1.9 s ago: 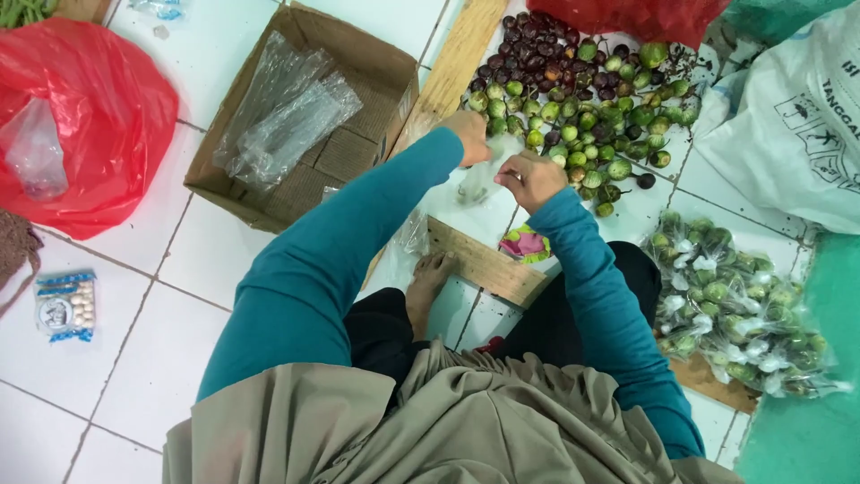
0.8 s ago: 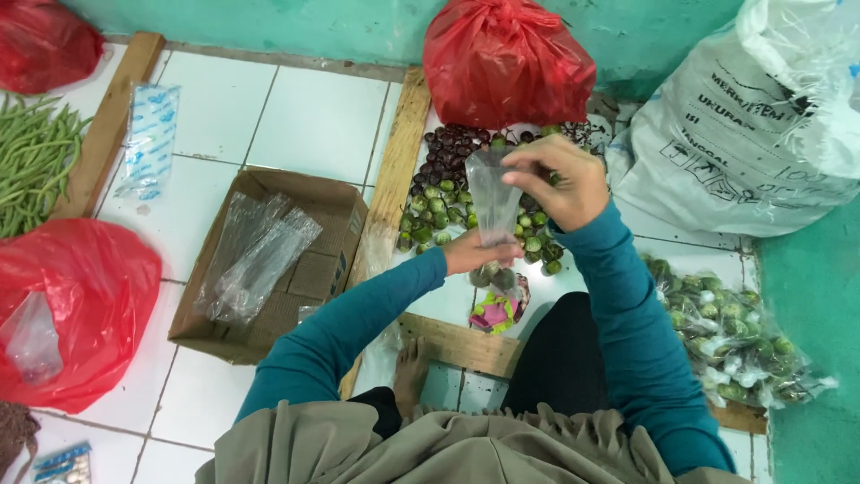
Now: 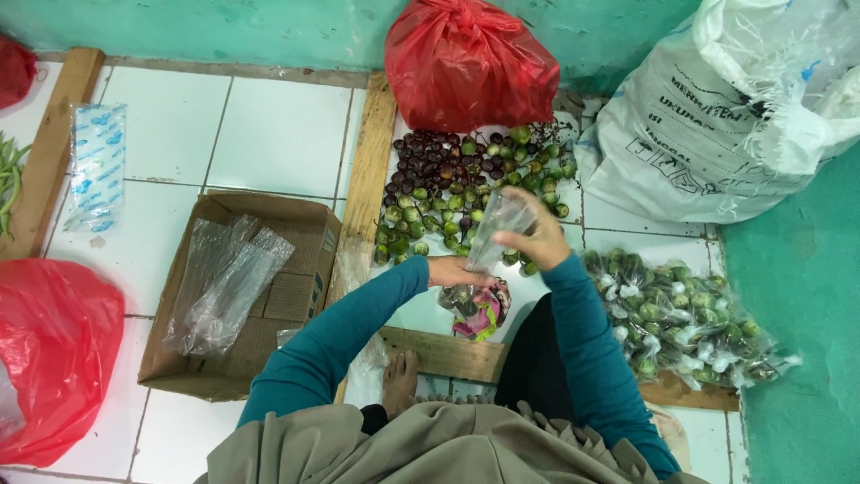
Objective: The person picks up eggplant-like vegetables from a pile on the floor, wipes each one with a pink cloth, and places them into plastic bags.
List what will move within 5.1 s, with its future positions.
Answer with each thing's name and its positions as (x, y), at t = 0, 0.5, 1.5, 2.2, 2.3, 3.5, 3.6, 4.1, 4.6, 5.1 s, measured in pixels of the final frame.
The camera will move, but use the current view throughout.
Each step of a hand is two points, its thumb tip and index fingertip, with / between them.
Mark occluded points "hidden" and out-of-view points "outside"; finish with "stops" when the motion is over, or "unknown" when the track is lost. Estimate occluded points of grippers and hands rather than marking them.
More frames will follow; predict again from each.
clear plastic bag of eggplants: (473, 273) (459, 288) (439, 308) (461, 264) (462, 266) (472, 265) (473, 265) (479, 266) (511, 271) (624, 317)
left hand: (495, 283)/(486, 292) (487, 289)/(472, 301) (486, 303)/(458, 311) (473, 246)/(475, 228) (472, 243)/(473, 229) (464, 250)/(461, 250) (461, 247)/(459, 248) (470, 252)/(478, 248) (511, 279)/(520, 256) (614, 332)/(640, 293)
right hand: (486, 243)/(502, 195) (493, 248)/(481, 221) (484, 296)/(470, 272) (478, 235)/(472, 236) (478, 239)/(472, 243) (474, 252)/(477, 229) (481, 255)/(487, 225) (478, 255)/(483, 236) (529, 256)/(523, 250) (637, 294)/(638, 287)

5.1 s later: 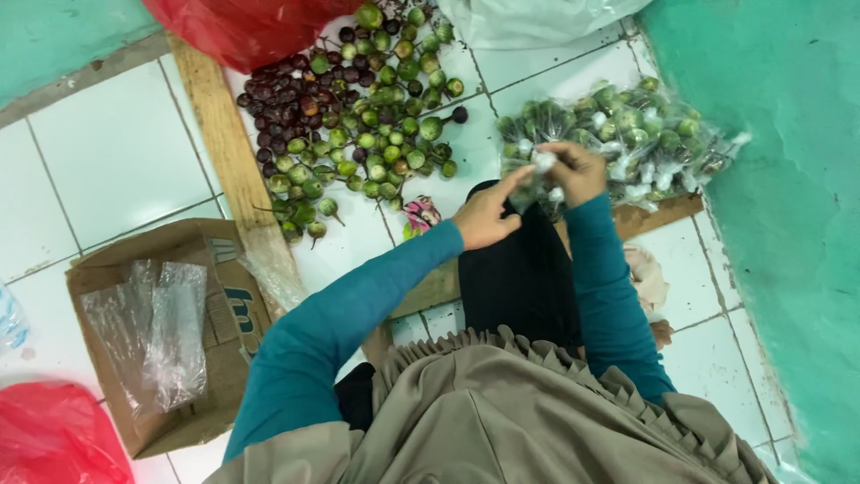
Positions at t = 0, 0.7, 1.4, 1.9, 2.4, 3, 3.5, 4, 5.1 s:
clear plastic bag of eggplants: (540, 186) (573, 187) hidden hidden hidden hidden hidden hidden hidden
pink patterned cloth: (422, 215) (422, 215) (422, 215) (422, 215) (419, 232) (431, 234) (402, 245) (386, 264) (377, 272)
small round green eggplant: (327, 206) (327, 206) (327, 206) (327, 206) (327, 206) (327, 227) (368, 257) (378, 258) (367, 271)
left hand: (519, 219)/(532, 163) (526, 235)/(533, 204) (322, 279)/(323, 263) (308, 314)/(311, 308) (345, 225)/(329, 215) (339, 232)/(321, 221) (378, 268)/(362, 243) (405, 261)/(387, 240) (360, 270)/(365, 269)
right hand: (543, 156)/(542, 147) (596, 186)/(606, 158) (326, 260)/(310, 258) (345, 266)/(336, 266) (415, 239)/(405, 218) (434, 218)/(438, 210) (427, 227)/(425, 227) (386, 254)/(381, 243) (378, 272)/(369, 246)

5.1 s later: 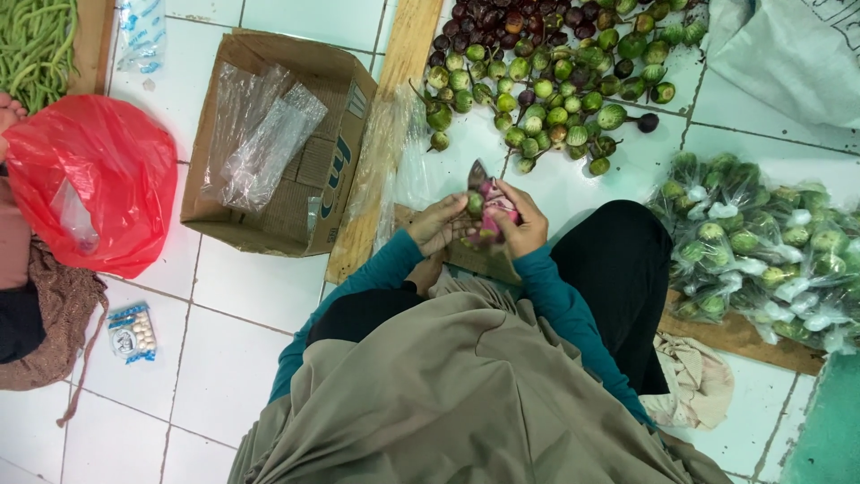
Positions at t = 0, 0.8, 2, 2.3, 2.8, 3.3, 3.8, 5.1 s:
pink patterned cloth: (492, 208) (481, 197) (515, 207) (489, 219) (491, 201) (499, 207) (487, 221) (483, 219)
small round green eggplant: (474, 203) hidden (475, 217) (477, 223) (475, 213) (472, 202) (473, 219) (457, 223)
left hand: (468, 199)/(471, 201) (471, 204)/(476, 206) (478, 217)/(479, 206) (481, 226)/(479, 214) (470, 206)/(469, 206) (468, 204)/(467, 191) (481, 225)/(474, 206) (470, 224)/(464, 210)
right hand: (488, 210)/(498, 183) (474, 219)/(476, 190) (525, 176)/(529, 185) (485, 199)/(488, 210) (465, 224)/(471, 191) (515, 184)/(504, 188) (487, 198)/(491, 207) (465, 214)/(473, 202)

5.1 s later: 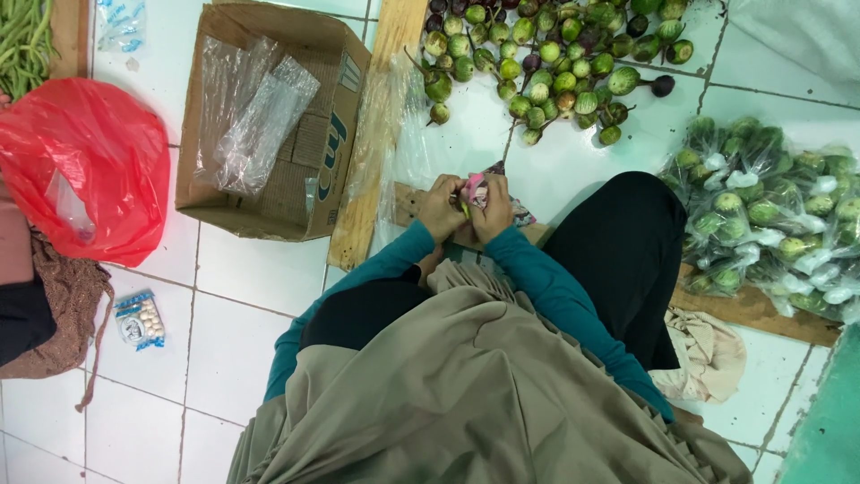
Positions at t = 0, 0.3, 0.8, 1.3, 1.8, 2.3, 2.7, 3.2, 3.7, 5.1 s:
pink patterned cloth: (486, 195) (497, 194) (498, 205) (515, 202) stops
small round green eggplant: (460, 200) (471, 195) (470, 178) (484, 174) (499, 173) (501, 169) (508, 179) (501, 188) (532, 140) (422, 177)
clear plastic bag: (406, 128) (406, 128) (406, 128) (406, 128) (404, 114) (427, 132) (436, 140) (438, 145) (478, 183) (376, 163)
left hand: (473, 201)/(467, 186) (479, 202)/(473, 178) (474, 187)/(465, 163) (487, 178)/(479, 157) (428, 120)/(428, 119) (420, 128)/(417, 114) (405, 105)/(400, 83) (428, 97)/(431, 93) (482, 153)/(485, 154) (321, 146)/(328, 134)
right hand: (467, 191)/(475, 177) (501, 169)/(510, 173) (514, 183)/(533, 149) (489, 176)/(494, 157) (508, 164)/(505, 154) (511, 163)/(508, 153) (514, 173)/(511, 162) (503, 180)/(501, 173) (551, 144)/(541, 119) (491, 230)/(481, 199)

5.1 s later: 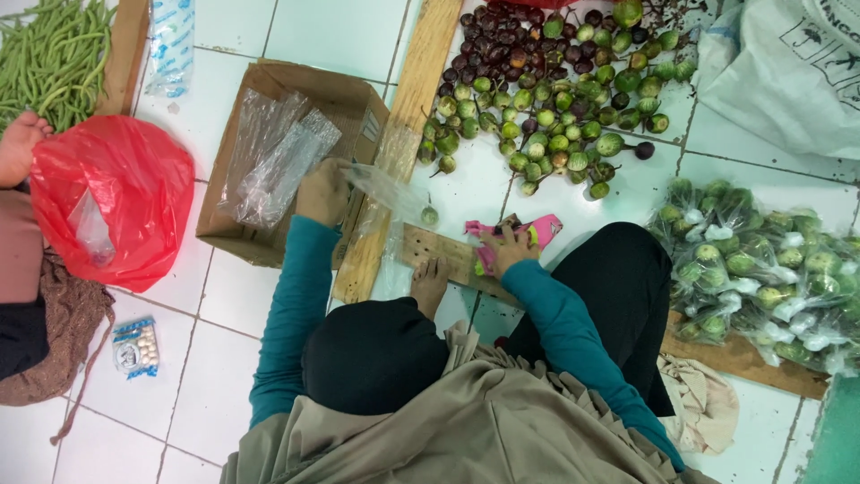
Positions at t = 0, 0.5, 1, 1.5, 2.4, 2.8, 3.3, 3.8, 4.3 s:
pink patterned cloth: (511, 241) (509, 234) (489, 227) (487, 213) (499, 201) (528, 186) (535, 190) (596, 188) (548, 187)
small round green eggplant: (469, 128) (469, 128) (469, 128) (474, 149) (485, 195) (518, 183) (527, 190) (528, 171) (527, 206)
left hand: (342, 179)/(349, 169) (417, 119)/(444, 105) (457, 128)/(466, 112) (468, 132)/(466, 121) (500, 209)/(499, 185) (519, 200)/(520, 172) (528, 203)/(529, 192) (525, 176)/(528, 160) (533, 203)/(534, 202)
right hand: (491, 266)/(482, 238) (500, 241)/(492, 217) (496, 223)/(484, 212) (479, 228)/(496, 196) (490, 195)/(506, 180) (544, 176)/(530, 181) (561, 182)/(549, 174) (604, 203)/(609, 189) (557, 185)/(536, 180)

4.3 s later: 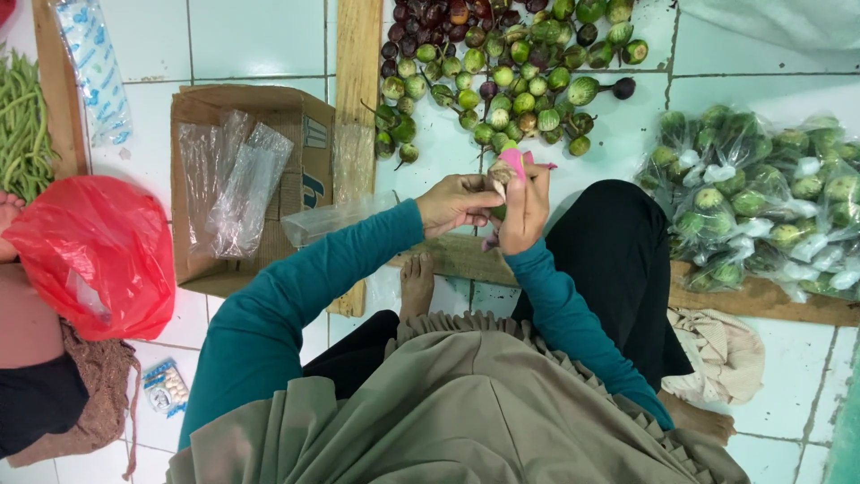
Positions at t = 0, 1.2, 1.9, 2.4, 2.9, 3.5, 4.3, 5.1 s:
small round green eggplant: (494, 206) (485, 194) (477, 194) (485, 195) (484, 192) (485, 183) (455, 166) (457, 168)
left hand: (502, 199)/(505, 194) (493, 203)/(484, 176) (474, 172)/(488, 186) (484, 174)/(494, 202) (486, 173)/(493, 199) (489, 185)/(481, 170) (458, 155)/(457, 158) (454, 155)/(452, 151)
right hand: (520, 182)/(497, 177) (514, 166)/(496, 183) (493, 190)/(490, 177) (517, 163)/(513, 160) (511, 157)/(510, 163) (503, 159)/(499, 158) (482, 185)/(482, 167) (465, 201)/(463, 188)

